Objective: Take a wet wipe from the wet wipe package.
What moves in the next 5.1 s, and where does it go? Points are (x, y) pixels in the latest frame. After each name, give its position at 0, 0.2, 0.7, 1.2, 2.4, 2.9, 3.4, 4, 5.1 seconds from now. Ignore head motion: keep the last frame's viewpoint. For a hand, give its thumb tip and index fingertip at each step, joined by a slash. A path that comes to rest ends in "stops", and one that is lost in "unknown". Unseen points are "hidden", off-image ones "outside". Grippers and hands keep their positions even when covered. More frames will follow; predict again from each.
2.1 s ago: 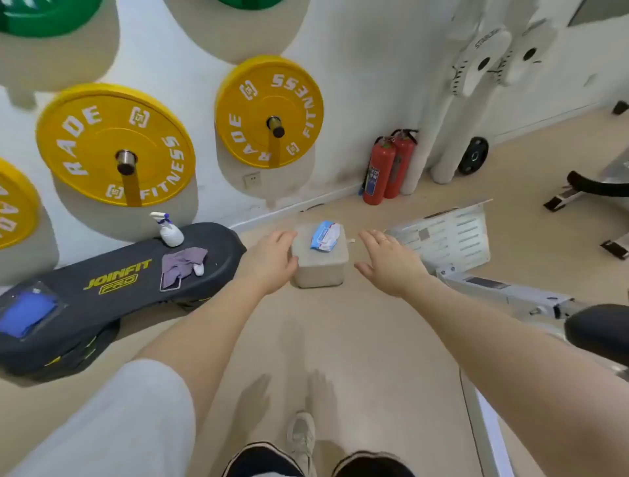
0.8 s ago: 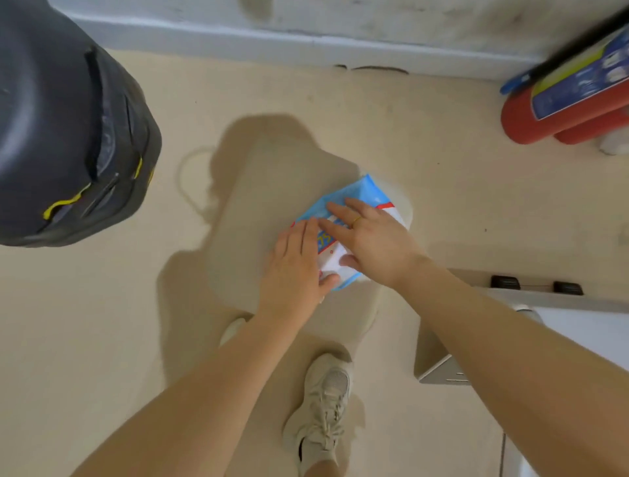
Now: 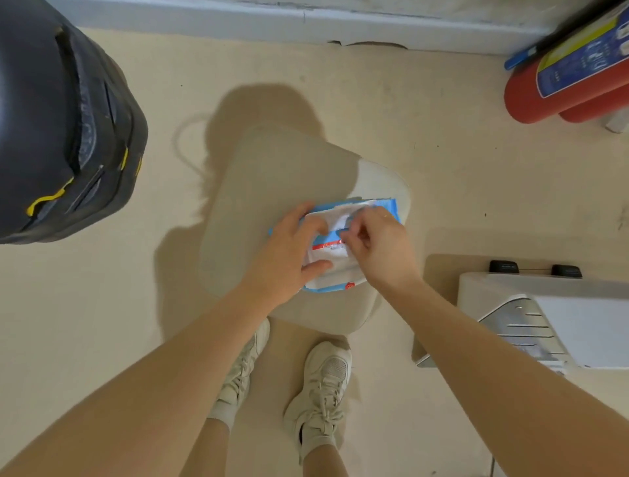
blue and white wet wipe package: (336, 243) (340, 244) (338, 247) (338, 246) (338, 254) (338, 254) (340, 253) (342, 253) (381, 251)
left hand: (326, 259)/(325, 222) (327, 261)/(324, 215) (323, 265)/(322, 213) (327, 258)/(332, 239) (320, 267)/(319, 255) (325, 262)/(319, 256) (326, 267)/(320, 257) (312, 277)/(316, 262) (379, 238)/(383, 231)
right hand: (348, 226)/(350, 230) (350, 245)/(351, 236) (359, 244)/(356, 245) (317, 255)/(317, 258) (348, 264)/(348, 260) (349, 255)/(344, 249) (359, 254)/(358, 262) (361, 249)/(355, 251) (421, 232)/(406, 234)

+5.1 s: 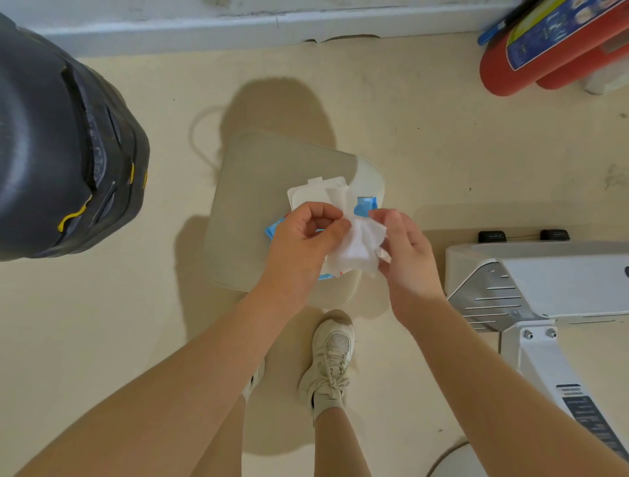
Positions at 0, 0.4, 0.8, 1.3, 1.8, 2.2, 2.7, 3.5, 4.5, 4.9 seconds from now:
white wet wipe: (356, 241) (350, 220) (340, 232) (310, 236) (314, 234) (329, 247) (315, 244) (320, 231) (356, 259) (334, 261)
left hand: (344, 221)/(344, 216) (343, 211)/(355, 210) (329, 225)/(333, 229) (300, 225)/(312, 223) (285, 222)/(294, 224) (295, 222)/(306, 224) (262, 215)/(272, 214) (335, 250)/(361, 241) (257, 229)/(269, 229) (256, 214)/(271, 217)
right hand: (380, 213)/(366, 216) (362, 213)/(374, 197) (347, 231)/(353, 245) (317, 236)/(309, 227) (339, 251)/(366, 258) (338, 246)/(325, 224) (343, 246)/(332, 218) (337, 235)/(344, 235) (448, 259)/(451, 245) (392, 272)/(397, 287)

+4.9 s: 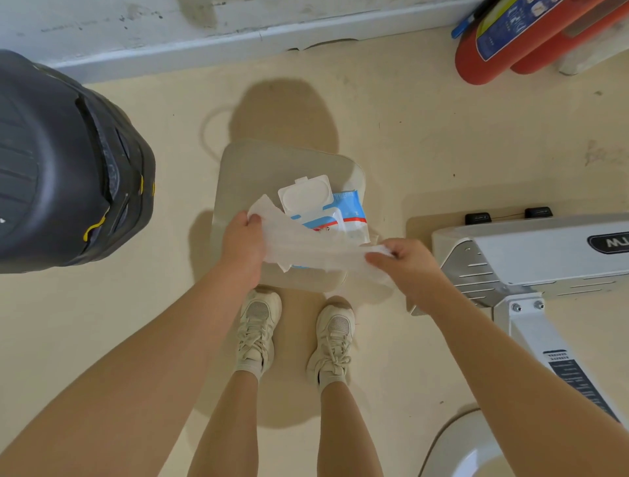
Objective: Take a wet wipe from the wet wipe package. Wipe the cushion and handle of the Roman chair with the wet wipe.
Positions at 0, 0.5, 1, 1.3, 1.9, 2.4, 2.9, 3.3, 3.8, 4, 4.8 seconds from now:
white wet wipe: (319, 248) (343, 241) (350, 249) (334, 249) (368, 278) outside hidden hidden hidden hidden hidden
left hand: (251, 213)/(263, 215) (316, 222)/(325, 214) (320, 239)/(322, 230) (299, 205)/(294, 164) (298, 266)/(312, 247) outside unknown
right hand: (369, 254)/(375, 266) (364, 250)/(355, 234) (365, 247)/(371, 258) (355, 248)/(351, 226) (372, 269)/(368, 259) unknown

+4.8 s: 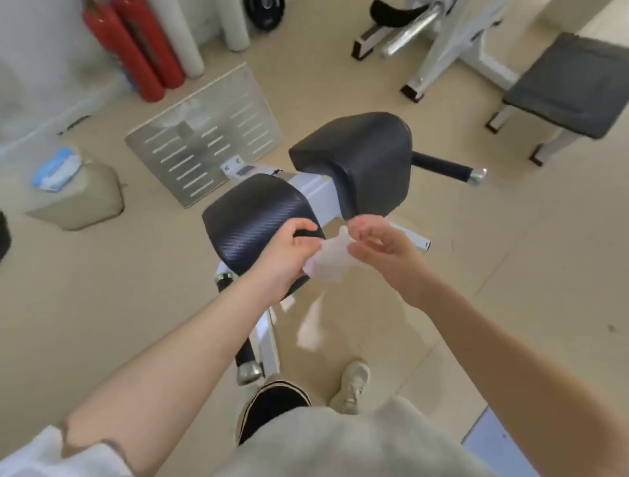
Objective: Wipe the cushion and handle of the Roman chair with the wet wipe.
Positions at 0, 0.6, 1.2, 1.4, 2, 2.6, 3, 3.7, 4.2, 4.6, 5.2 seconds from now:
white wet wipe: (332, 256) (279, 207) (215, 194) (199, 210) (202, 207) (204, 208) (208, 217) (221, 200) (233, 191) (223, 191) (240, 178)
left hand: (320, 243)/(321, 229) (272, 198)/(268, 196) (220, 213)/(220, 220) (222, 216)/(220, 213) (221, 220)/(215, 214) (226, 222)/(217, 216) (226, 229)/(219, 220) (218, 224)/(206, 226) (218, 231)/(213, 229) (218, 230)/(206, 223) (217, 230)/(208, 228)
right hand: (345, 246)/(350, 245) (274, 194)/(273, 198) (221, 186)/(212, 193) (204, 211)/(197, 222) (209, 207)/(197, 219) (209, 210)/(199, 222) (217, 218)/(208, 232) (226, 200)/(214, 214) (240, 190)/(228, 203) (226, 192)/(223, 203) (245, 176)/(237, 188)

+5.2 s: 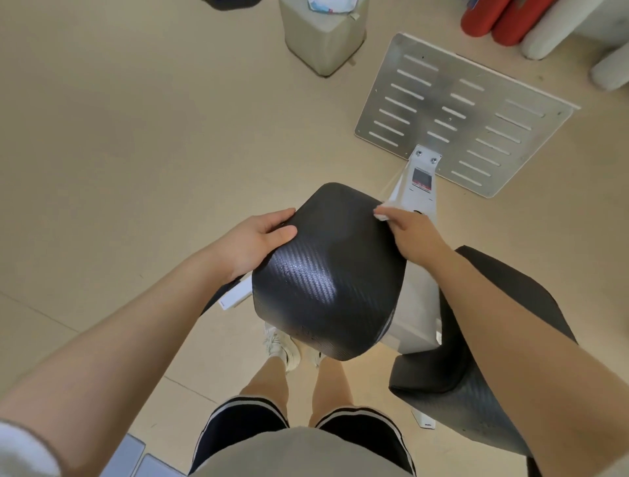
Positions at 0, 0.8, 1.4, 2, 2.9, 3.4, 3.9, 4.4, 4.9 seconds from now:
white wet wipe: (386, 210) (338, 231) (323, 225) (351, 266) (325, 284) (368, 312) (368, 319) (377, 341) (293, 296)
left hand: (295, 227)/(300, 208) (288, 222)/(304, 212) (257, 204)/(291, 223) (250, 208)/(290, 224) (236, 244)/(274, 237) (224, 269)/(262, 253) (217, 257)/(267, 260) (230, 255)/(266, 255) (236, 261)/(272, 263)
right hand: (391, 216)/(373, 210) (316, 244)/(317, 220) (288, 239)/(296, 226) (300, 282)/(336, 244) (272, 316)/(309, 279) (311, 327)/(352, 297) (317, 333)/(356, 308) (322, 324)/(371, 317) (253, 299)/(280, 284)

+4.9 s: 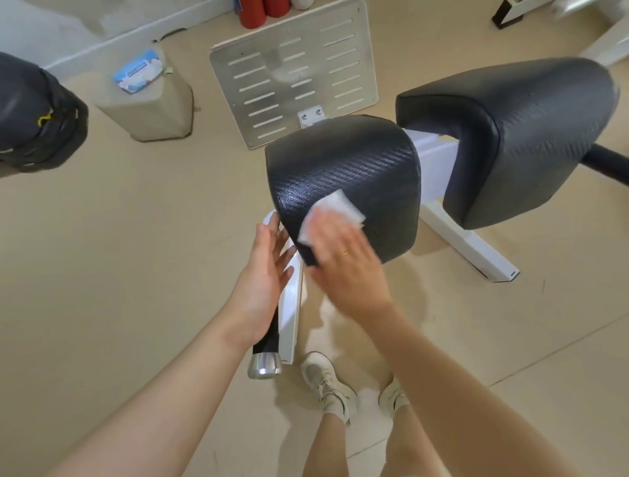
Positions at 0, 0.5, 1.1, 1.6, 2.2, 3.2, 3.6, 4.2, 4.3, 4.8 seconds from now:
white wet wipe: (331, 214) (321, 239) (313, 254) (337, 258) (366, 253) (354, 199) (381, 159) (265, 168) (258, 159) (269, 176)
left hand: (262, 220)/(290, 203) (270, 231)/(286, 209) (260, 260)/(300, 233) (285, 257)/(301, 225) (344, 270)/(292, 236) (334, 280)/(298, 233) (305, 250)/(300, 219) (264, 207)/(284, 198) (267, 202)/(291, 197) (283, 180)/(286, 175)
right hand: (306, 254)/(312, 217) (312, 276)/(307, 239) (329, 293)/(304, 266) (354, 285)/(329, 266) (371, 281)/(353, 258) (343, 240)/(341, 206) (370, 194)/(371, 159) (273, 213)/(273, 204) (257, 190)/(272, 196) (264, 163)/(263, 187)

